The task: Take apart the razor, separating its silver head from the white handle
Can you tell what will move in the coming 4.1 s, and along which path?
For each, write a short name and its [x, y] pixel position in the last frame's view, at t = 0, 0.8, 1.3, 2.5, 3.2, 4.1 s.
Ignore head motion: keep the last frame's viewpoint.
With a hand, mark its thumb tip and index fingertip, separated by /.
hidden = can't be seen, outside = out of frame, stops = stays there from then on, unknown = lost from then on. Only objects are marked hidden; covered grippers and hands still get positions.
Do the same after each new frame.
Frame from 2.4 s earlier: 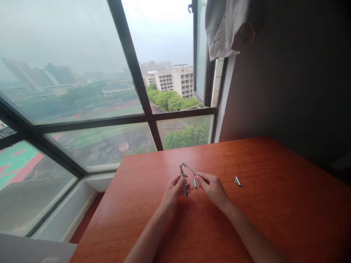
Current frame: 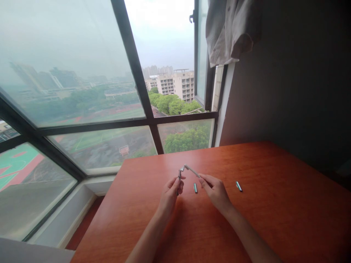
right hand: [201, 179]/[197, 183] [204, 178]/[199, 175] [202, 180]/[197, 179] stops

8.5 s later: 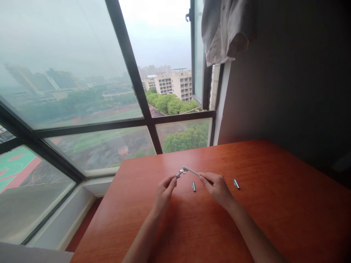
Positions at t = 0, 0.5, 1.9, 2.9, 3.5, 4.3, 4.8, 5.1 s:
silver razor handle: [175, 178] [175, 177] [175, 177] [171, 176] [172, 175] [176, 182] [178, 185] [179, 185]
right hand: [201, 178]/[196, 177] [198, 178]/[193, 183] [198, 179]/[192, 184] [197, 180]/[192, 185] [198, 180]/[191, 184] [200, 179]/[196, 177] stops

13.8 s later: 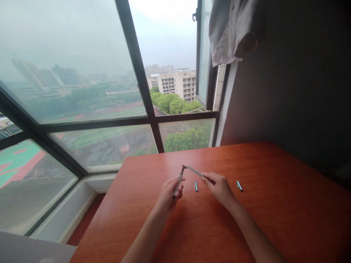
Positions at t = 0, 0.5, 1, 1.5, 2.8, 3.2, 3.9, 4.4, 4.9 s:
right hand: [203, 178]/[199, 178] [200, 179]/[195, 178] [201, 178]/[197, 176] [202, 177]/[197, 176] [205, 179]/[201, 178] [205, 179]/[200, 179] [201, 179]/[197, 187] [200, 179]/[197, 185] [200, 179]/[196, 184]

